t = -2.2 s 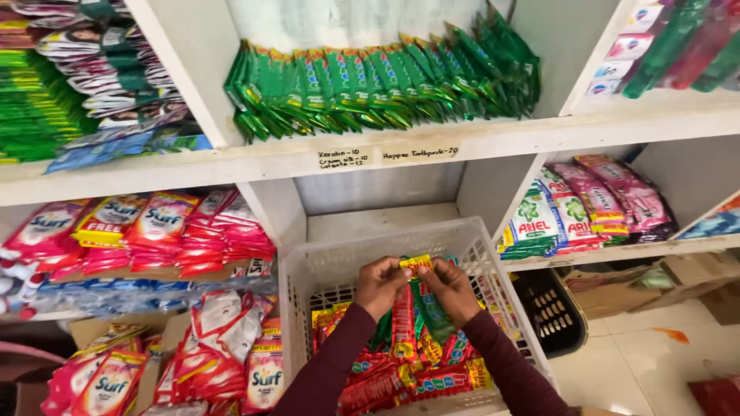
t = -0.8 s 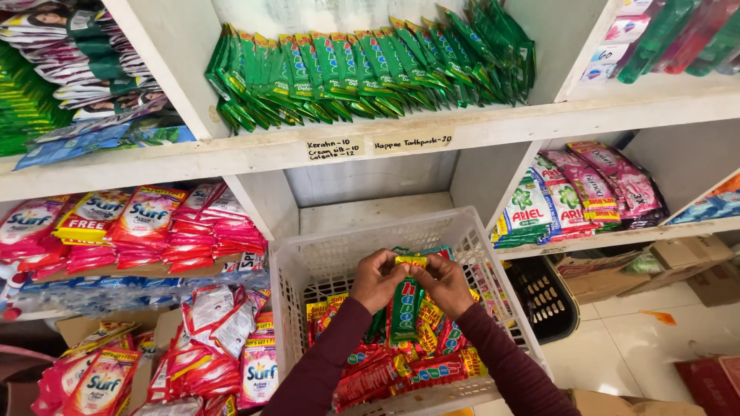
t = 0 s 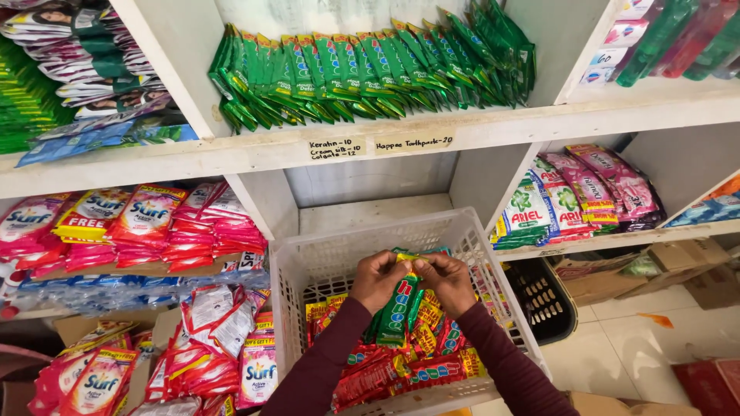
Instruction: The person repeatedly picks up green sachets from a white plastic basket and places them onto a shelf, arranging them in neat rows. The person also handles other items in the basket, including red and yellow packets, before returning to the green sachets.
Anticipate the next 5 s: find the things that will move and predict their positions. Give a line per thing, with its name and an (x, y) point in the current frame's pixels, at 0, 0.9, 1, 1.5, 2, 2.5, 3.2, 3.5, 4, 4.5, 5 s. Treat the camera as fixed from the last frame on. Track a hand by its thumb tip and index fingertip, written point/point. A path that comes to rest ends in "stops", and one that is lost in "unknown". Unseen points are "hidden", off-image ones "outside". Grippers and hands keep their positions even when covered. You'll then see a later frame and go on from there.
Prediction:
green Hapee toothpaste sachet: (399, 303) (399, 303) (397, 300) (401, 302) (416, 277) (429, 277) (420, 295) (435, 275) (454, 241) (436, 79) (464, 49)
left hand: (406, 265)/(398, 274) (404, 271)/(410, 270) (405, 270)/(409, 270) (418, 283)/(422, 284) (420, 293)/(418, 297) (421, 293)/(418, 296) (425, 292)/(414, 296) (426, 299)/(414, 304) (441, 263)/(442, 267) (429, 85)/(418, 104) (462, 39)/(452, 52)
right hand: (419, 264)/(415, 262) (420, 265)/(419, 262) (421, 265)/(419, 262) (428, 259)/(428, 259) (429, 257)/(427, 263) (453, 243)/(446, 251) (433, 258)/(432, 266) (453, 244)/(447, 244) (481, 181)/(466, 192) (527, 71)/(535, 56) (514, 63)/(519, 59)

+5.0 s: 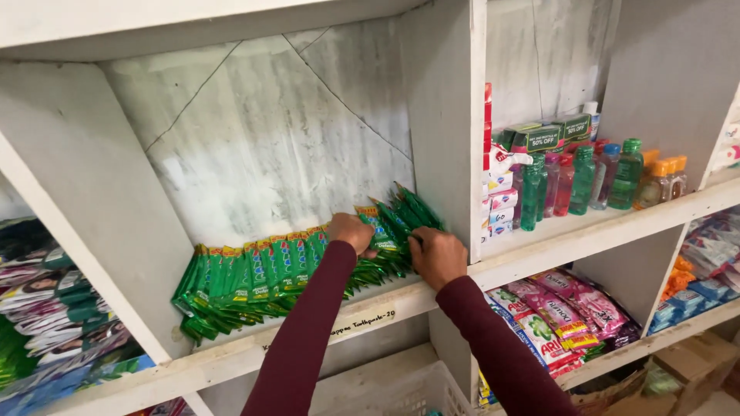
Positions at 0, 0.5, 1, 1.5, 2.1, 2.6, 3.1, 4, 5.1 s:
green Hapee toothpaste sachet: (377, 232) (387, 222) (389, 220) hidden hidden hidden hidden hidden hidden
left hand: (373, 226)/(368, 236) (381, 217)/(375, 224) (376, 211)/(368, 211) outside outside outside outside outside outside
right hand: (411, 239)/(414, 236) (414, 235)/(415, 230) (413, 238)/(414, 230) (413, 248)/(412, 239) outside outside outside outside outside

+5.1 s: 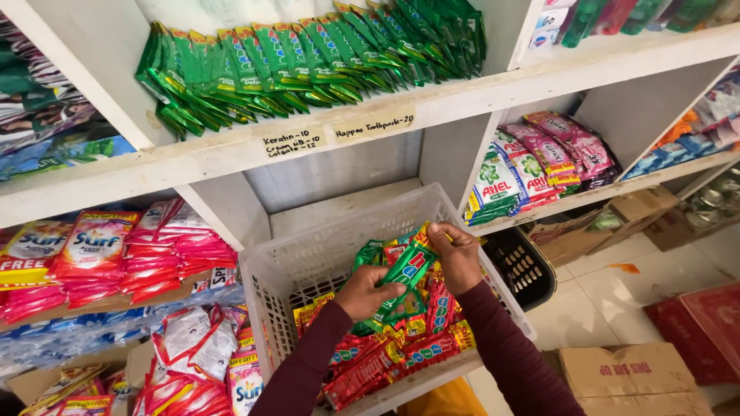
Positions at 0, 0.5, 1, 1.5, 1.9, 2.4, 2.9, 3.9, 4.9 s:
green Hapee toothpaste sachet: (405, 272) (402, 275) (418, 271) (435, 251) (409, 271) (421, 242) (403, 191) (398, 33) (396, 33)
left hand: (404, 288)/(406, 292) (405, 287)/(404, 288) (409, 289)/(412, 295) (397, 285)/(399, 291) (405, 279)/(408, 252) (404, 264)/(411, 257) (397, 203)/(400, 205) (395, 26)/(389, 37) (393, 26)/(382, 28)
right hand: (434, 228)/(426, 231) (406, 250)/(407, 251) (446, 220)/(436, 226) (478, 205)/(466, 208) (421, 222)/(411, 233) (438, 179)/(425, 196) (476, 95)/(453, 115) (436, 62)/(437, 54) (429, 69)/(435, 59)

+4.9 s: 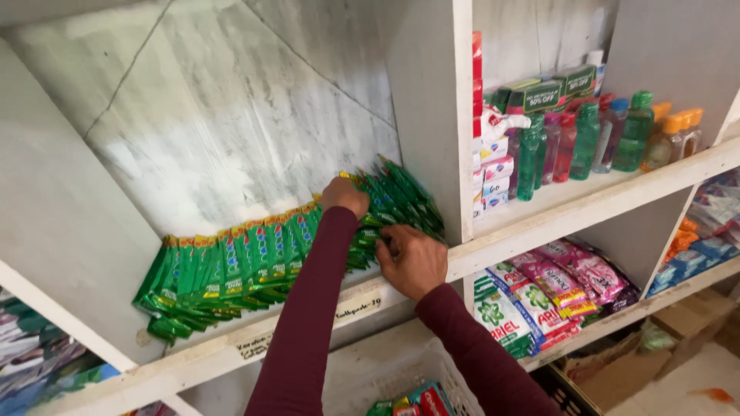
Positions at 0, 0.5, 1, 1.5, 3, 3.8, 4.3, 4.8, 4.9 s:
green Hapee toothpaste sachet: (363, 199) (344, 213) stops
left hand: (359, 196)/(350, 197) (353, 228)/(341, 223) outside outside outside outside outside outside outside
right hand: (379, 243)/(384, 234) (376, 249)/(381, 243) (379, 246)/(380, 244) (377, 415)/(378, 385) (385, 407)/outside (413, 390)/(407, 400) outside/(386, 402) (389, 411)/(382, 414) (399, 395)/(388, 403)

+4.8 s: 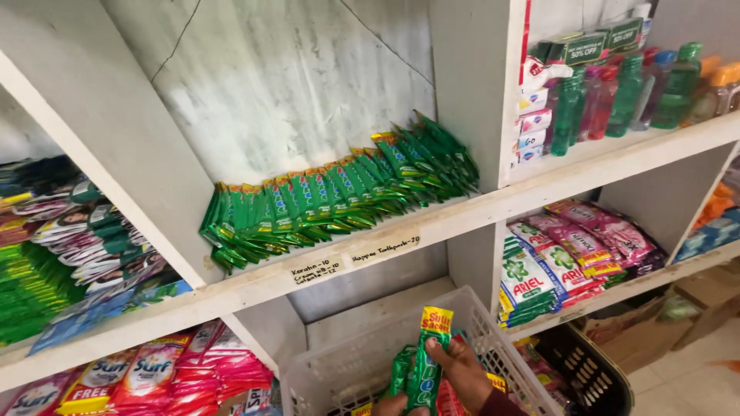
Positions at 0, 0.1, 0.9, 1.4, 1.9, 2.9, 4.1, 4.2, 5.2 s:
green Hapee toothpaste sachet: (428, 363) (433, 358) (421, 376) (380, 345) (361, 216) (384, 158) (352, 175) (352, 175) hidden
green Hapee toothpaste sachet: hidden hidden hidden hidden hidden hidden (385, 382) (385, 382) outside
left hand: (420, 404)/(425, 390) (423, 407)/(430, 395) (420, 403)/(421, 397) (388, 365)/(383, 347) (364, 229)/(359, 235) (382, 157)/(378, 165) (377, 190)/(361, 175) (376, 227)/(363, 209) outside
right hand: (429, 343)/(423, 347) (441, 329)/(429, 336) (429, 336)/(415, 332) (399, 383)/(390, 381) (408, 266)/(403, 251) (418, 174)/(417, 168) (417, 192)/(415, 186) (419, 195)/(413, 189) outside

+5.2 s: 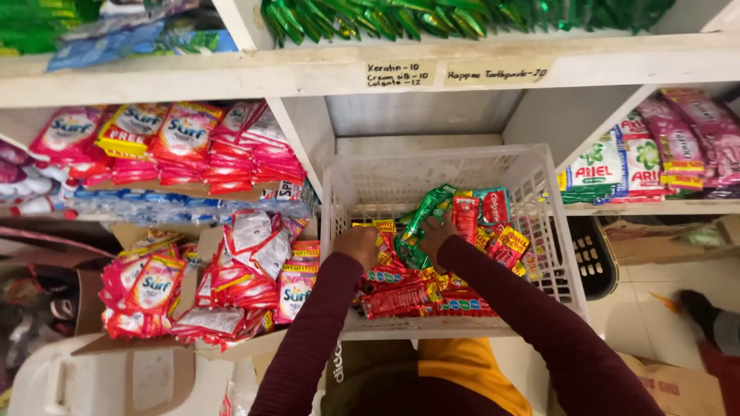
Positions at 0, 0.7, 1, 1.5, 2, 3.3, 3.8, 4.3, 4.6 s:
green Hapee toothpaste sachet: (416, 240) (400, 232) (381, 204) (377, 226) (375, 248) (354, 198) (355, 86) outside outside
left hand: (377, 248)/(371, 243) (375, 238)/(370, 219) (384, 204)/(365, 171) (357, 194)/(361, 194) (360, 207)/(361, 209) (369, 217)/(372, 211) (372, 126)/(370, 104) outside outside
right hand: (447, 268)/(434, 252) (404, 230)/(405, 216) (382, 220)/(381, 205) (373, 221)/(367, 219) (366, 219)/(362, 228) (378, 244)/(382, 251) (472, 149)/(481, 148) outside outside

